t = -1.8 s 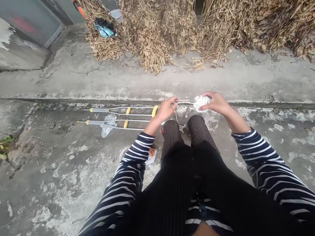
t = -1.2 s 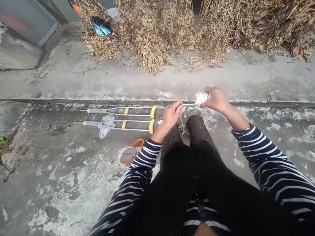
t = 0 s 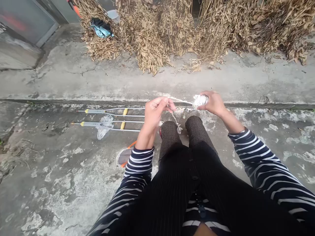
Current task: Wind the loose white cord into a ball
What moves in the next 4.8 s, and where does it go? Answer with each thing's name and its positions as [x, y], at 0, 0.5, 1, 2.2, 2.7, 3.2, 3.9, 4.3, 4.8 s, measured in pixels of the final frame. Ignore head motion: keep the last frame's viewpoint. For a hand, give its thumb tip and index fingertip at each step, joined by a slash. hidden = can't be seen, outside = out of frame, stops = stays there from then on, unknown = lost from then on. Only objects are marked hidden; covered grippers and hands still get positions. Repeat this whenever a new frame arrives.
ball of white cord: [200, 101] [196, 91] [196, 93] [197, 91] [197, 92] [195, 92] [194, 103] [190, 110] [186, 112]
left hand: [170, 97]/[172, 105] [197, 107]/[194, 100] [183, 103]/[184, 107] [193, 109]/[188, 116] [192, 113]/[190, 117] [197, 115]/[193, 121] [176, 96]/[179, 94] [176, 101]/[177, 105] [181, 108]/[179, 116]
right hand: [197, 109]/[200, 96] [195, 101]/[195, 85] [196, 102]/[194, 87] [198, 99]/[194, 86] [199, 98]/[194, 87] [195, 97]/[192, 87] [194, 110]/[189, 97] [190, 117]/[186, 109] [190, 119]/[182, 105]

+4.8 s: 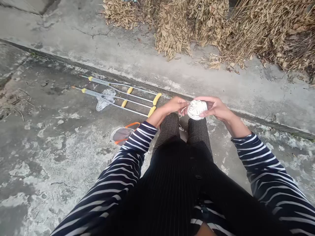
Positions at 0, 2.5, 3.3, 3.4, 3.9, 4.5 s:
ball of white cord: [197, 109] [255, 27] [252, 47] [246, 53] [214, 62] [227, 58]
left hand: [192, 104]/[187, 111] [193, 81]/[197, 77] [180, 95]/[182, 97] [174, 92]/[174, 95] [204, 75]/[207, 70] [189, 87]/[190, 93]
right hand: [199, 118]/[195, 101] [257, 28]/outside [257, 44]/[255, 29] [259, 45]/[252, 33] [215, 61]/[215, 49] [234, 54]/[230, 53]

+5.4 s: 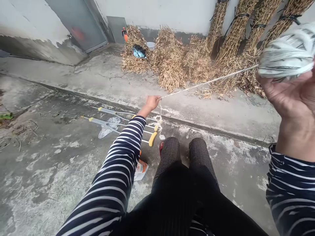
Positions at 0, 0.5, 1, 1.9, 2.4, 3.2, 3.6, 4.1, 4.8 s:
ball of white cord: [254, 73] [303, 47] [243, 82] [205, 95] [211, 95] [205, 98] [213, 95] [261, 71] [285, 57]

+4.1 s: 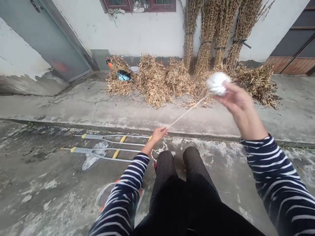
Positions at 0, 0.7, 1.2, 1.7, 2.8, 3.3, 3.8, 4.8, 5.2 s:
ball of white cord: [219, 84] [226, 75] [193, 86] [235, 66] [238, 67] [232, 63] [208, 92] [197, 116] [192, 117]
left hand: [170, 130]/[168, 131] [159, 110]/[161, 109] [199, 120]/[197, 113] [167, 119]/[166, 121] [185, 114]/[188, 114] [177, 97]/[179, 99] [170, 109]/[172, 106] [176, 117]/[174, 122] unknown
right hand: [220, 83]/[223, 79] [228, 74]/[229, 67] [192, 86]/[194, 82] [237, 66]/[241, 60] [241, 66]/[243, 58] [236, 63]/[238, 53] [210, 92]/[208, 87] [201, 117]/[195, 110] [195, 117]/[192, 114]

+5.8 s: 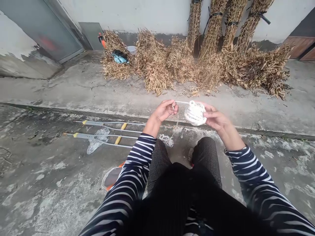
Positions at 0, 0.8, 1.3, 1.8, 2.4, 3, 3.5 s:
ball of white cord: [195, 113] [196, 103] [194, 100] [197, 83] [204, 80] [198, 92] [194, 120]
left hand: [177, 100]/[174, 108] [193, 115]/[190, 118] [184, 110]/[185, 112] unknown
right hand: [200, 115]/[193, 104] [199, 103]/[196, 99] [197, 103]/[191, 95] [201, 88]/[196, 76] [209, 83]/[203, 75] [192, 100]/[196, 85] [195, 127]/[188, 113]

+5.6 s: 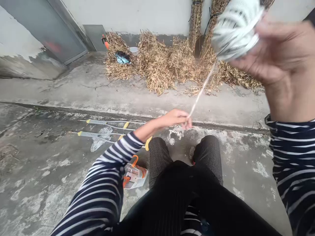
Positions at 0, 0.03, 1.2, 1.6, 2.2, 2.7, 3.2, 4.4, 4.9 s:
ball of white cord: [231, 40] [232, 37] [195, 106] [190, 115] [196, 99] [185, 105] [185, 105] [189, 88] [191, 81]
left hand: [190, 120]/[189, 124] [184, 118]/[183, 123] [185, 99]/[181, 108] [185, 97]/[182, 106] [182, 129]/[182, 129] [191, 108]/[187, 102] [187, 106]/[186, 107] [186, 105]/[184, 96] [191, 106]/[191, 108]

